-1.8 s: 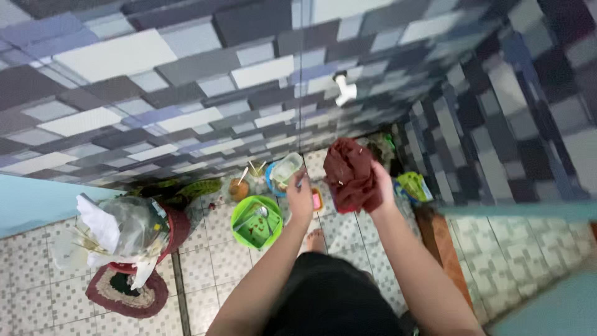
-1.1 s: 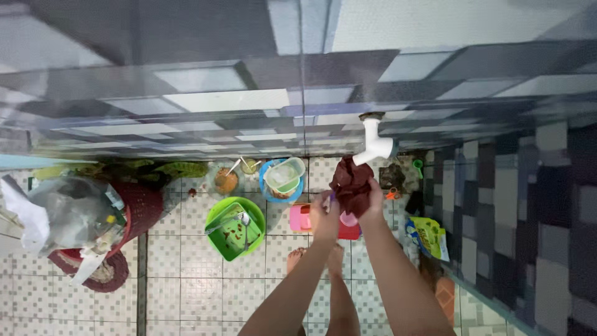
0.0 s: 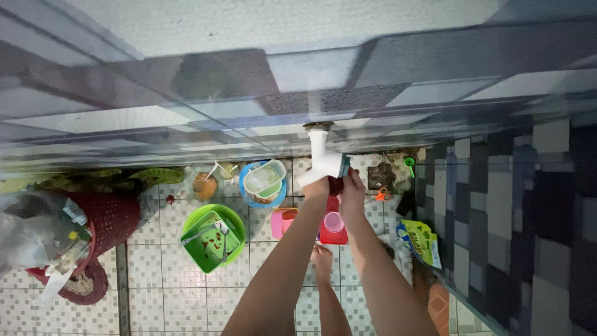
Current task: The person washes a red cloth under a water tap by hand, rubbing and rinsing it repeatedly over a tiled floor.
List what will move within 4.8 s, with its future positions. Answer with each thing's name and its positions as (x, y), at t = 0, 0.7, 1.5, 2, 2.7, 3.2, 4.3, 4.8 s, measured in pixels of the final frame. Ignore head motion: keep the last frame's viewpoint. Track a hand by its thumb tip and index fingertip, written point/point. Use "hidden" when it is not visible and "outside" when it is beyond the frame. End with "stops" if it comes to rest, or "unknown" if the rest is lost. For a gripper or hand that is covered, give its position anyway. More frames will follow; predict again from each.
dark red cloth: (335, 185) (334, 182) (342, 158) (345, 146) (350, 143) (342, 142) (350, 143) (347, 148)
left hand: (325, 166)/(322, 168) (330, 167)/(326, 159) (328, 149)/(334, 141) (350, 153)/(347, 139) (343, 136)/(342, 131) (349, 147)/(344, 140) (324, 146)/(317, 136) (337, 132)/(342, 125)
right hand: (345, 173)/(343, 165) (342, 172)/(343, 173) (345, 147)/(345, 136) (355, 138)/(352, 139) (367, 144)/(366, 135) (341, 148)/(342, 142) (375, 130)/(371, 128) (355, 144)/(356, 133)

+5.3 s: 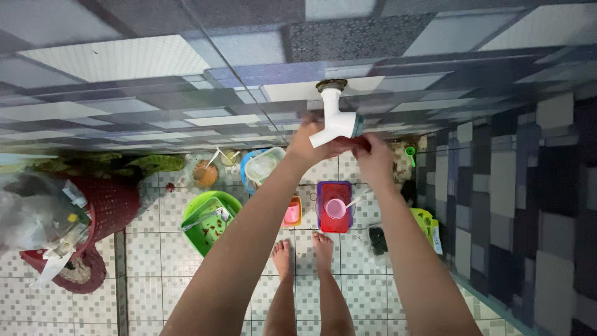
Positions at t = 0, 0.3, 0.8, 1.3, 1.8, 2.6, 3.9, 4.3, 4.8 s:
dark red cloth: (343, 145) (347, 144) (337, 147) (331, 144) (332, 148) (329, 147) (340, 145) (323, 127) (318, 150)
left hand: (340, 146)/(338, 133) (336, 142)/(345, 135) (333, 134)/(328, 128) (316, 150)/(313, 134) (321, 140)/(322, 123) (327, 129)/(326, 122) (341, 148)/(328, 136) (323, 132)/(326, 119) (319, 130)/(326, 134)
right hand: (359, 149)/(358, 138) (335, 147)/(341, 132) (337, 136)/(335, 126) (332, 150)/(338, 133) (342, 145)/(343, 133) (352, 130)/(352, 124) (359, 127)/(355, 126) (344, 142)/(349, 130) (362, 135)/(365, 132)

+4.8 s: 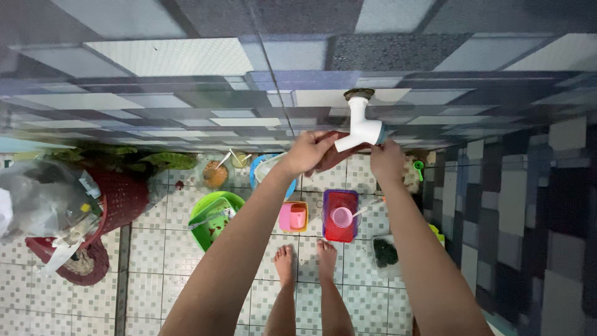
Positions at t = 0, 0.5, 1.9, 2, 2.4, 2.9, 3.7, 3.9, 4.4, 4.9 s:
dark red cloth: (331, 155) (331, 153) (338, 176) (340, 177) (341, 166) (337, 169) (339, 174) (336, 173) (323, 172) (344, 165)
left hand: (336, 136)/(342, 140) (333, 162)/(321, 154) (320, 174)/(322, 165) (327, 171)/(329, 172) (339, 175)/(336, 174) (332, 147)/(340, 150) (330, 146)/(334, 144) (336, 153)/(339, 158) (332, 155)/(331, 156) (344, 141)/(344, 140)
right hand: (375, 144)/(377, 141) (366, 138)/(366, 134) (361, 161)/(363, 147) (361, 159)/(364, 144) (360, 152)/(363, 141) (355, 145)/(354, 143) (351, 152)/(343, 153) (362, 149)/(362, 144) (358, 160)/(365, 147) (349, 149)/(333, 143)

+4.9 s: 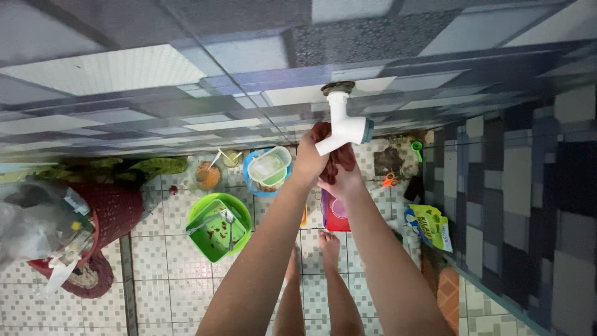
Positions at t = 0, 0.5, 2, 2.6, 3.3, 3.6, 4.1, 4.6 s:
dark red cloth: (336, 159) (327, 165) (312, 183) (314, 187) (341, 163) (345, 147) (342, 157) (351, 157)
left hand: (333, 134)/(334, 132) (332, 176)/(326, 184) (302, 196)/(304, 193) (308, 197)/(306, 195) (331, 146)/(328, 141) (345, 150)/(345, 146) (333, 138)/(331, 130) (329, 134)/(329, 126)
right hand: (340, 141)/(323, 137) (336, 145)/(331, 136) (340, 127)/(335, 140) (338, 130)/(339, 139) (356, 155)/(362, 147) (338, 157)/(343, 135) (355, 142)/(353, 148) (372, 137)/(366, 136)

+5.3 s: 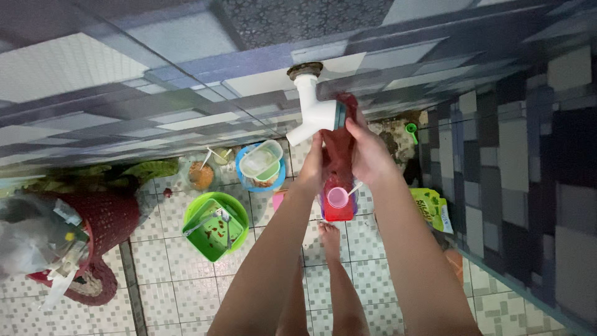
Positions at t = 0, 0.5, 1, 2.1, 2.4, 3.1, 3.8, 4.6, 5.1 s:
dark red cloth: (339, 147) (333, 145) (349, 123) (320, 143) (333, 152) (332, 151) hidden hidden hidden
white plastic tap with blue knob: (317, 115) (317, 115) (317, 115) (317, 115) (317, 115) (317, 115) (303, 116) (313, 116) (312, 119)
left hand: (316, 135)/(340, 139) (308, 137)/(331, 154) (329, 137)/(327, 139) (332, 139)/(324, 140) (325, 143)/(320, 132) (327, 151)/(327, 141) (340, 138)/(335, 124) (338, 130)/(339, 128) (337, 130)/(341, 132)
right hand: (348, 120)/(344, 100) (352, 113)/(365, 87) (356, 115)/(376, 90) (340, 144)/(324, 142) (348, 139)/(328, 137) (334, 140)/(334, 141) (292, 101)/(310, 101) (310, 99)/(318, 109) (309, 97)/(333, 100)

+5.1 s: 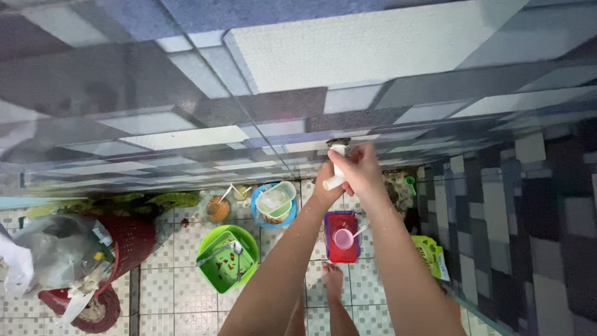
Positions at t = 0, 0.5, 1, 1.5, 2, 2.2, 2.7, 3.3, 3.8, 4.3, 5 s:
dark red cloth: hidden (345, 159) (344, 163) (342, 161) (322, 170) (319, 174) (341, 184) (340, 190) (350, 193) (356, 163) (339, 166)
left hand: (349, 174)/(352, 176) (347, 165)/(349, 164) (349, 172)/(350, 161) (322, 163)/(323, 162) (318, 175)/(315, 170) (306, 191)/(308, 177) (311, 177)/(310, 171) (304, 197)/(292, 179) (353, 177)/(354, 178) (337, 156)/(350, 154) (334, 163)/(337, 164)
right hand: (333, 151)/(350, 153) (359, 149)/(353, 152) (351, 184)/(345, 180) (348, 158)/(341, 159) (339, 160)/(339, 154) (341, 169)/(342, 160) (359, 154)/(360, 150) (355, 170)/(358, 148) (358, 170)/(352, 155) (348, 196)/(348, 160) (341, 175)/(337, 171)

